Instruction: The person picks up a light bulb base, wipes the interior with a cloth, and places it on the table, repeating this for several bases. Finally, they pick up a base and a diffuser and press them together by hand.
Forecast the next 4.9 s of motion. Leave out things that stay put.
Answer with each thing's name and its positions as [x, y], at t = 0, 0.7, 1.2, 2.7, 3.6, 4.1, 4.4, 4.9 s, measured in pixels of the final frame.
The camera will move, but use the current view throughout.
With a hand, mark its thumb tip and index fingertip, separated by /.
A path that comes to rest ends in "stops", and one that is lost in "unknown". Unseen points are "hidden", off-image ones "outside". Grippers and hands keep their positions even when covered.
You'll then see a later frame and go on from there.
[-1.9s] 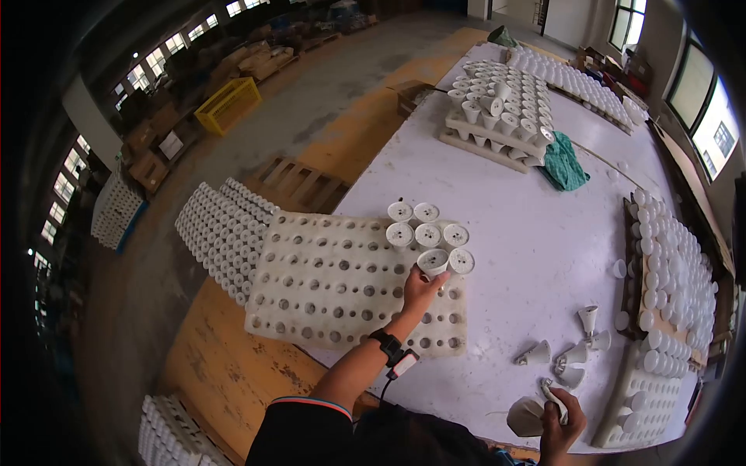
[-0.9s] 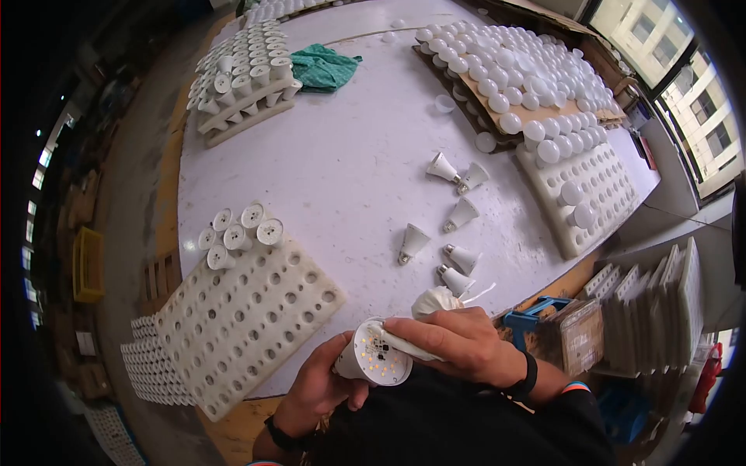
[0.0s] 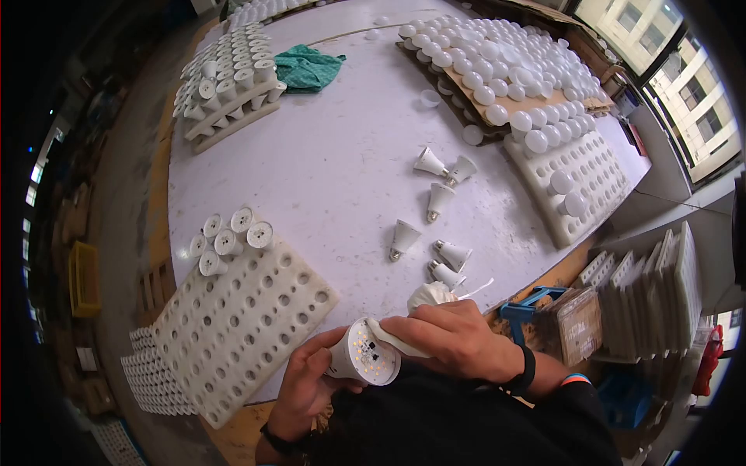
white LED bulb base: [362, 354] [353, 349] [344, 311] [380, 235] stops
white LED bulb base: [260, 236] [260, 236] [260, 236] [265, 262] [352, 352] [355, 356] [354, 352] [349, 345]
white cloth bundle: [417, 319] [416, 322] [427, 321] [392, 319] [400, 318] [397, 318] [402, 315] [404, 315]
left hand: [320, 350]/[349, 330] [336, 376]/[325, 346] [322, 338]/[310, 305] [269, 261]/[271, 253] [313, 329]/[352, 342] [318, 331]/[355, 351] [307, 334]/[353, 336] [320, 365]/[325, 326]
right hand: [404, 347]/[388, 322] [397, 347]/[394, 331] [406, 332]/[409, 317] [386, 319]/[379, 297] [384, 343]/[364, 314] [391, 343]/[362, 319] [392, 338]/[370, 315] [397, 339]/[383, 321]

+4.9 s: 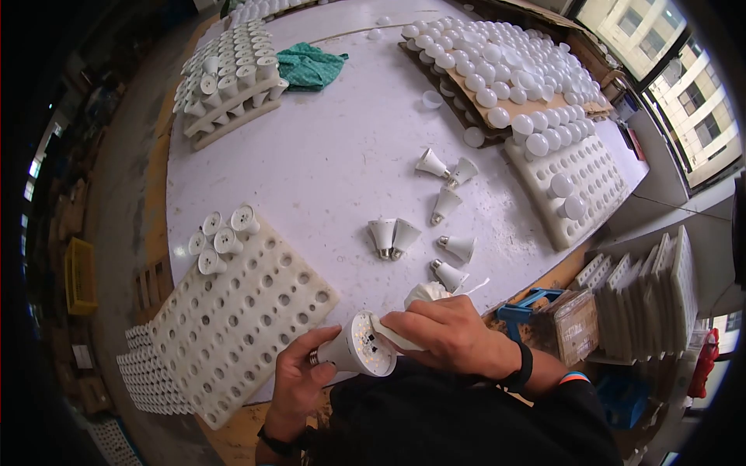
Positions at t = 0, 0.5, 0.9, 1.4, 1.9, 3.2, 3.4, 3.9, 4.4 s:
white LED bulb base: [357, 346] [351, 347] [352, 337] [356, 243] [354, 249] stops
white LED bulb base: [210, 262] [210, 262] [210, 262] [210, 262] [210, 262] [210, 262] [212, 261] [234, 347] [249, 374]
white cloth bundle: [414, 316] [414, 321] [420, 328] [449, 309] [381, 325] [236, 340] [239, 317] [277, 331] [279, 350]
left hand: [329, 367]/[332, 327] [326, 374]/[324, 351] [323, 361]/[315, 336] [351, 253]/[339, 247] [388, 323]/[387, 295] [216, 281]/[204, 272] [228, 269]/[219, 260] [209, 335]/[249, 339] [230, 354]/[263, 361]
right hand: [405, 340]/[394, 322] [397, 347]/[394, 330] [399, 340]/[401, 326] [451, 281]/[448, 283] [345, 272]/[336, 291] [235, 344]/[228, 320] [240, 325]/[231, 301] [283, 349]/[253, 318] [281, 372]/[246, 349]

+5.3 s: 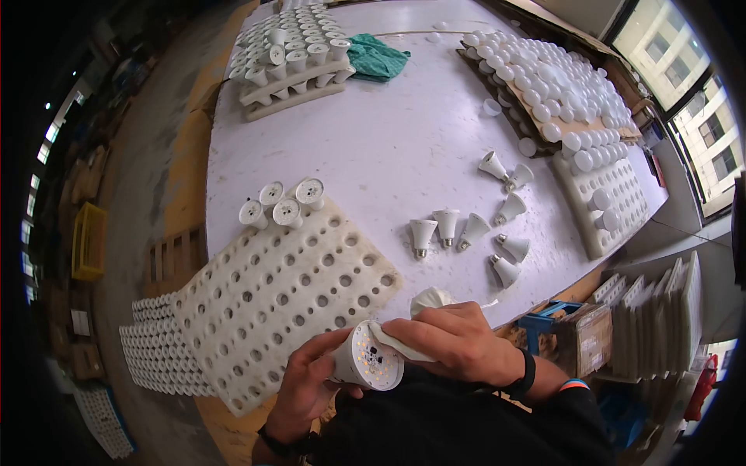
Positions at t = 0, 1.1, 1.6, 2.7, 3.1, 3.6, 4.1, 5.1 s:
white LED bulb base: [367, 358] [357, 357] [400, 303] [434, 271] [443, 261] stops
white LED bulb base: [287, 213] [287, 213] [287, 213] [287, 213] [300, 250] [360, 335] [365, 352] [358, 337]
white cloth bundle: [420, 324] [420, 330] [442, 323] [382, 262] [402, 273] [416, 300] [413, 316] [419, 313]
left hand: [324, 358]/[351, 332] [336, 373]/[323, 371] [378, 299]/[389, 297] [301, 221]/[288, 210] [311, 263]/[301, 247] [321, 317]/[361, 328] [325, 326]/[367, 344] [329, 363]/[332, 324]
right hand: [407, 348]/[391, 323] [397, 356]/[401, 336] [426, 341]/[421, 318] [376, 266]/[374, 253] [394, 286]/[383, 257] [407, 327]/[387, 289] [402, 345]/[379, 316] [407, 338]/[399, 316]

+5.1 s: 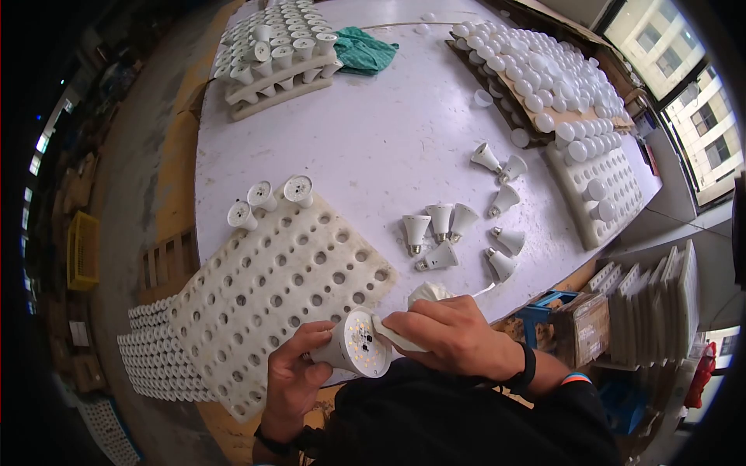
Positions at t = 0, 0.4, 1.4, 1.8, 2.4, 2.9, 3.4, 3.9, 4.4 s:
white LED bulb base: [354, 345] [350, 343] [387, 201] [408, 201] stops
white LED bulb base: [298, 191] [298, 191] [298, 191] [298, 191] [321, 238] [358, 332] [364, 346] [358, 333] [356, 332]
white cloth bundle: [416, 317] [414, 323] [436, 258] [412, 241] [408, 259] [408, 293] [411, 305] stops
left hand: [326, 373]/[327, 332] [324, 372]/[326, 366] [389, 210]/[378, 208] [311, 218]/[301, 212] [296, 230]/[334, 238] [305, 314]/[353, 319] [324, 320]/[366, 335] [324, 349]/[336, 308] [333, 361]/[329, 318]
right hand: [405, 342]/[396, 321] [395, 348]/[397, 330] [424, 263]/[424, 247] [405, 250]/[402, 229] [400, 270]/[392, 243] [396, 318]/[376, 285] [394, 332]/[377, 305] [400, 331]/[394, 305] [394, 331]/[404, 311]

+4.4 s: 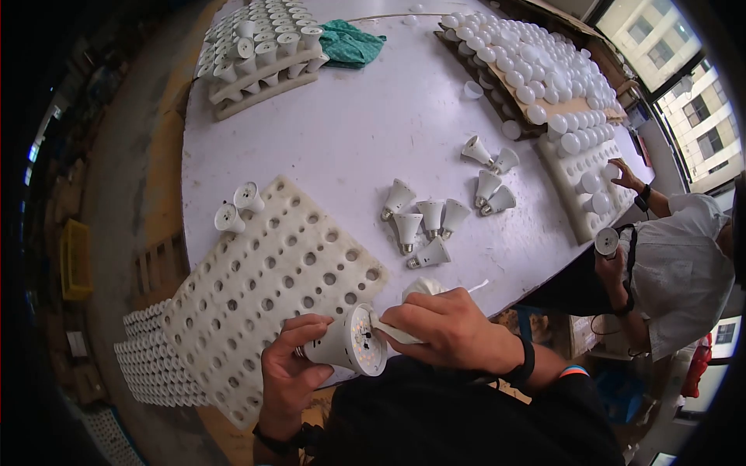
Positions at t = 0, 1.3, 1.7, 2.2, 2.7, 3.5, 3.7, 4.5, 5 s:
white LED bulb base: [349, 341] [359, 198] [374, 196] stops
white LED bulb base: [228, 218] [228, 218] [228, 218] [218, 223] [300, 328] [353, 353] [353, 352] [347, 334] [344, 339]
white cloth bundle: [410, 312] [415, 238] [391, 230] [378, 250] [371, 281] [403, 312] [400, 311] [409, 304] [407, 311]
left hand: [327, 372]/[321, 329] [363, 210]/[342, 193] [322, 211]/[307, 198] [237, 220]/[227, 218] [265, 321]/[316, 319] [306, 329]/[352, 334] [304, 330]/[353, 329] [316, 367]/[322, 345] [332, 367]/[319, 375]
right hand: [388, 340]/[397, 321] [404, 241]/[403, 225] [393, 219]/[392, 215] [379, 234]/[387, 229] [375, 300]/[357, 270] [387, 339]/[364, 314] [391, 338]/[367, 310] [392, 333]/[392, 313] [385, 338]/[394, 322]

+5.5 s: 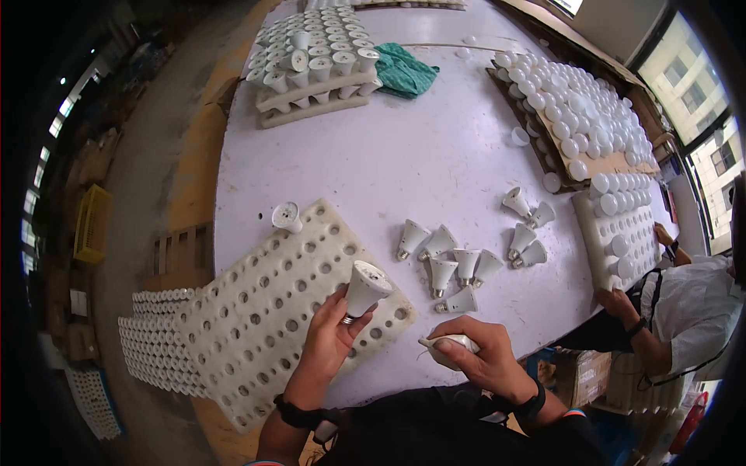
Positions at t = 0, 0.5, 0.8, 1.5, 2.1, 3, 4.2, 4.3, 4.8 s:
white LED bulb base: [365, 289] [395, 215] [382, 220] stops
white LED bulb base: [287, 217] [287, 217] [287, 217] [295, 236] [373, 365] [382, 377] [375, 378] [374, 379] [392, 323]
white cloth bundle: [450, 347] [457, 305] [445, 288] [419, 315] [431, 343] [440, 352] [434, 370] [435, 371] [464, 351]
left hand: [341, 300]/[353, 284] [390, 225]/[378, 219] [378, 232]/[368, 218] [289, 239]/[308, 235] [328, 345]/[371, 351] [341, 370]/[369, 357] [356, 395]/[338, 401] [356, 395]/[335, 400] [369, 324]/[379, 317]
right hand: [435, 347]/[433, 337] [447, 314]/[444, 295] [440, 295]/[439, 270] [427, 307]/[425, 292] [416, 360]/[406, 336] [424, 374]/[415, 351] [417, 384]/[416, 369] [418, 383]/[420, 368] [451, 358]/[452, 340]

